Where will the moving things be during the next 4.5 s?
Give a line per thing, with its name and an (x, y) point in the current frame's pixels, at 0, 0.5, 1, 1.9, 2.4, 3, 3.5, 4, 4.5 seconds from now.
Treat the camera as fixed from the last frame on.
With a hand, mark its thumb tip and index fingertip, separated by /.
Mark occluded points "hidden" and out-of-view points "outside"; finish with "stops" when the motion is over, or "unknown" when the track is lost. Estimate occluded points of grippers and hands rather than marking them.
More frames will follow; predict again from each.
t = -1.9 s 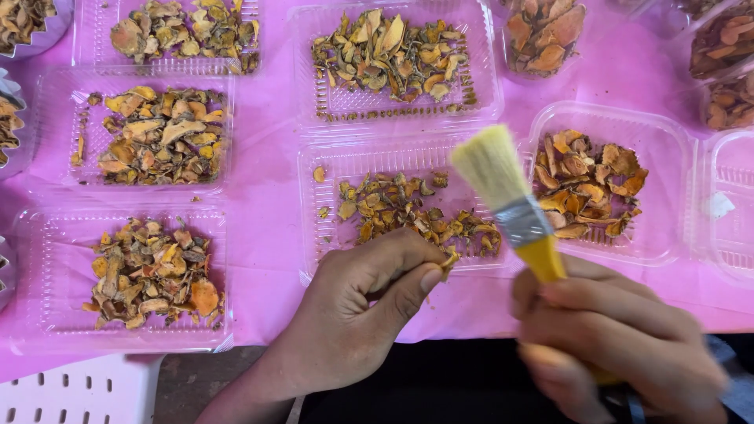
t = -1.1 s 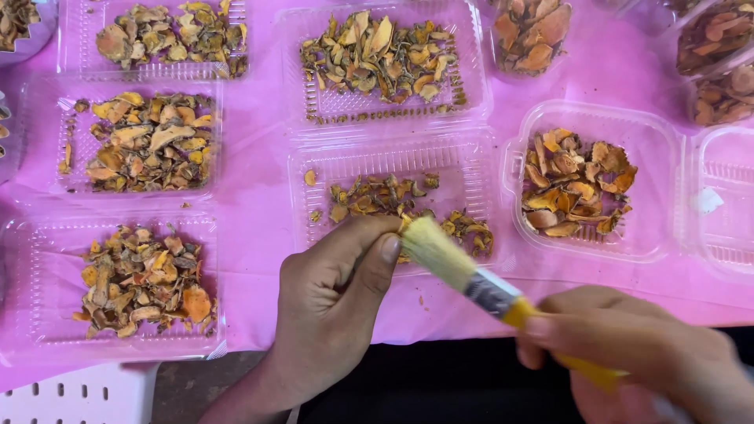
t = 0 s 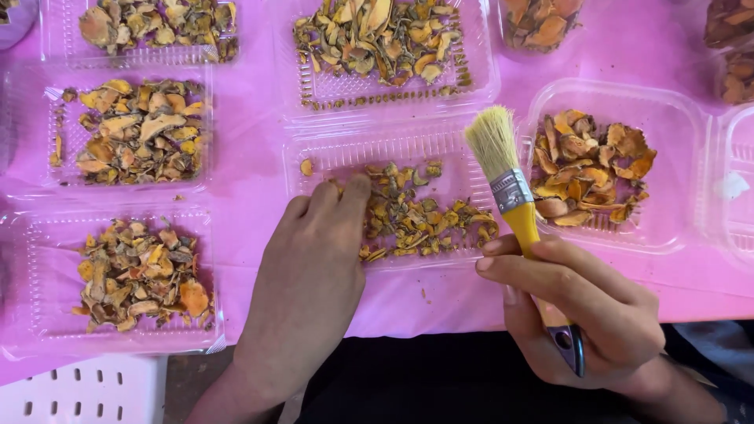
yellow-handled paintbrush: (522, 221) (514, 222) (495, 214) (531, 312) (459, 230) (474, 234) (557, 325) (477, 327) (517, 257)
small dried turmeric slice: hidden (393, 217) (424, 246) (401, 227) (426, 257) (427, 267) (414, 250) (421, 218) hidden
left hand: (326, 256)/(368, 180) (394, 230)/(388, 235) (419, 274)/(438, 271) (395, 244)/(407, 246) (421, 283)/(438, 269) (407, 283)/(422, 292) (403, 259)/(408, 268) (426, 234)/(424, 243) (456, 293)/(462, 267)
right hand: (523, 271)/(500, 262) (507, 270)/(482, 265) (436, 250)/(438, 244) (588, 369)/(525, 325) (450, 278)/(444, 253) (445, 282)/(443, 281) (538, 365)/(513, 321) (515, 376)/(486, 339) (553, 330)/(544, 290)

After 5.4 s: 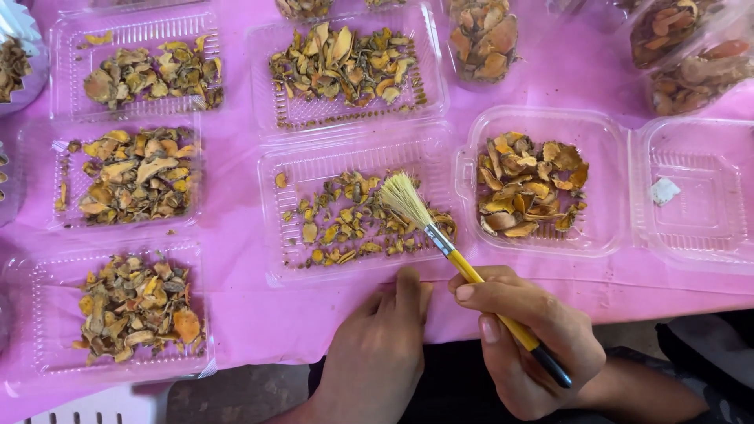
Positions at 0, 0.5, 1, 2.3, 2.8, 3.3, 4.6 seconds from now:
yellow-handled paintbrush: (464, 267) (474, 263) (463, 316) (507, 269) (510, 318) (459, 268) (468, 280)
small dried turmeric chip: hidden hidden (367, 240) (393, 277) (389, 260) (399, 210) hidden
left hand: (423, 298)/(410, 268) (385, 259)/(386, 266) (357, 244)/(365, 236) (376, 275)/(384, 289) (379, 261)/(375, 282) (422, 217)/(422, 235) (329, 336)/(331, 330)
right hand: (493, 321)/(477, 295) (499, 321)/(497, 289) (519, 356)/(482, 316) (505, 336)/(491, 326) (547, 380)/(508, 329) (480, 305)/(461, 279) (484, 320)/(462, 302)

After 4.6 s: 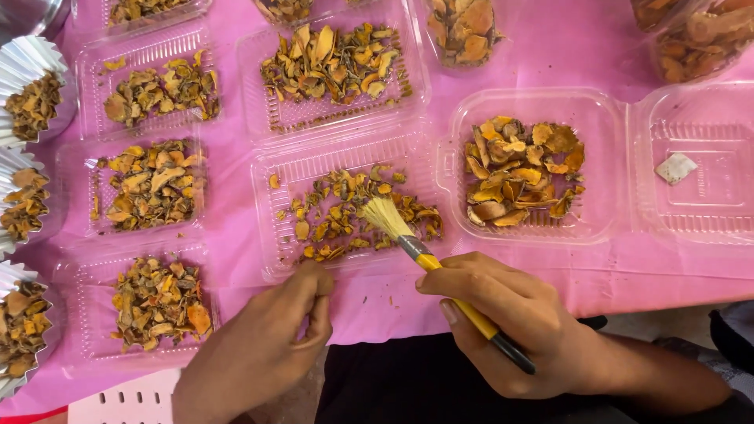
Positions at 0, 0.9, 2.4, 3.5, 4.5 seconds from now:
yellow-handled paintbrush: (432, 267) (432, 267) (438, 217) (544, 270) (393, 237)
small dried turmeric slice: hidden hidden (365, 254) (339, 240) (365, 258)
left hand: (320, 324)/(319, 318) (301, 263)/(309, 233) (366, 262)/(356, 239) (334, 252)/(324, 266) (337, 282)/(344, 292)
right hand: (449, 307)/(425, 289) (443, 294)/(428, 298) (375, 266)/(369, 243) (617, 270)/(543, 269) (388, 269)/(387, 257)

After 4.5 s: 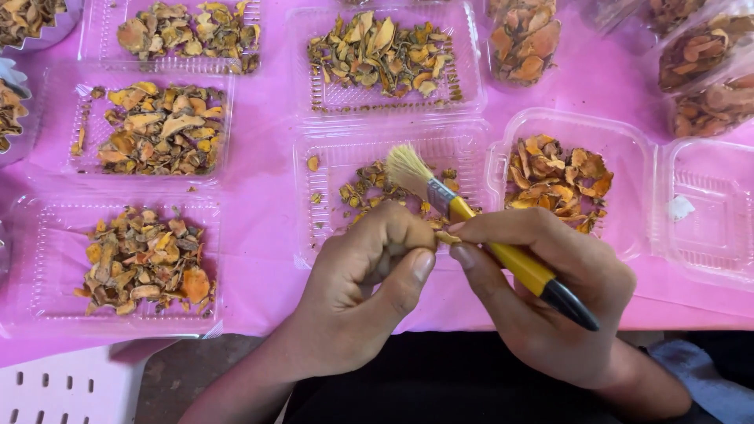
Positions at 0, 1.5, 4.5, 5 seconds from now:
yellow-handled paintbrush: (472, 221) (541, 261) hidden (492, 290)
small dried turmeric slice: (447, 237) (392, 215) hidden hidden
left hand: (425, 254)/(422, 267) (386, 237)/(370, 249) (302, 230)/(299, 241) (312, 240)/(340, 235)
right hand: (459, 252)/(463, 240) (586, 344)/(519, 275) unknown

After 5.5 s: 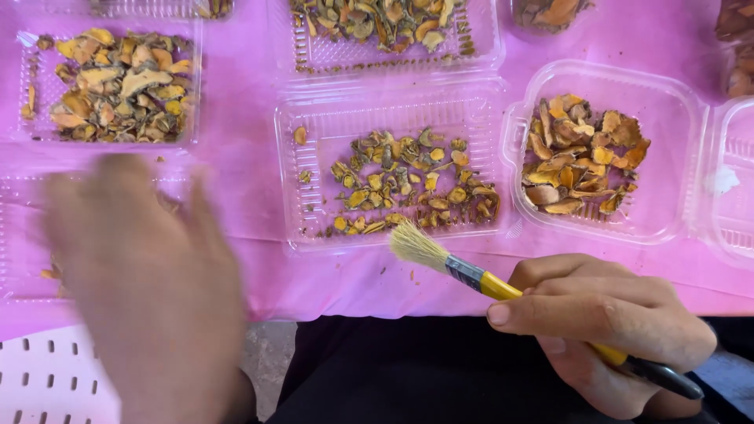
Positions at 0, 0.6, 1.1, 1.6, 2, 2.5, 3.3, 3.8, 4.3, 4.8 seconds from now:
yellow-handled paintbrush: (509, 296) (548, 263) (523, 284) (506, 302) (490, 216) (470, 226) (522, 288) (490, 208) (622, 181) (593, 203)
small dried turmeric slice: hidden hidden (393, 187) (404, 204) (414, 218) (425, 235) (379, 201) (452, 252) (565, 208) hidden
left hand: (209, 182)/(170, 192) (359, 184)/(345, 199) (379, 177)/(375, 198) (372, 181)/(373, 196) (401, 251)/(440, 231) (398, 241)/(422, 244) (374, 214)/(366, 238) (426, 266)/(445, 236) (355, 198)/(398, 129) (414, 188)/(412, 195)
right hand: (546, 322)/(505, 307) (590, 292)/(559, 254) (566, 323)/(519, 281) (538, 319)/(499, 286) (457, 267)/(462, 233) (447, 259)/(454, 245) (587, 337)/(536, 287) (460, 259)/(471, 236) (600, 223)/(596, 210) (582, 244)/(573, 233)

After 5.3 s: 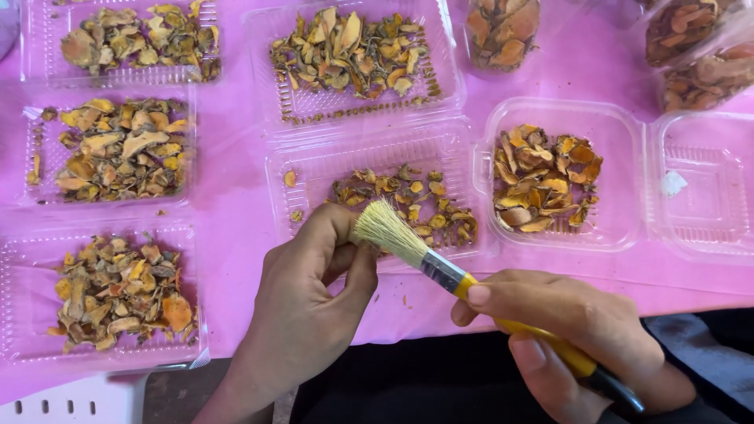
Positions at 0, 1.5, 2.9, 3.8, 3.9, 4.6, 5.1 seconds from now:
yellow-handled paintbrush: (477, 293) (446, 234) (442, 243) (508, 322) (467, 306) (518, 208) (575, 207)
small dried turmeric slice: (359, 236) (411, 274) (400, 270) (369, 247) (357, 250) (466, 237) hidden
left hand: (373, 249)/(373, 254) (409, 294)/(415, 281) (387, 283)/(395, 292) (363, 259)/(358, 276) (361, 263)/(359, 277) (391, 287)/(393, 296) (358, 232)/(400, 163)
right hand: (530, 333)/(481, 287) (425, 286)/(425, 268) (426, 273)/(424, 262) (554, 366)/(515, 318) (523, 342)/(482, 305) (475, 242)/(477, 232) (530, 246)/(527, 235)

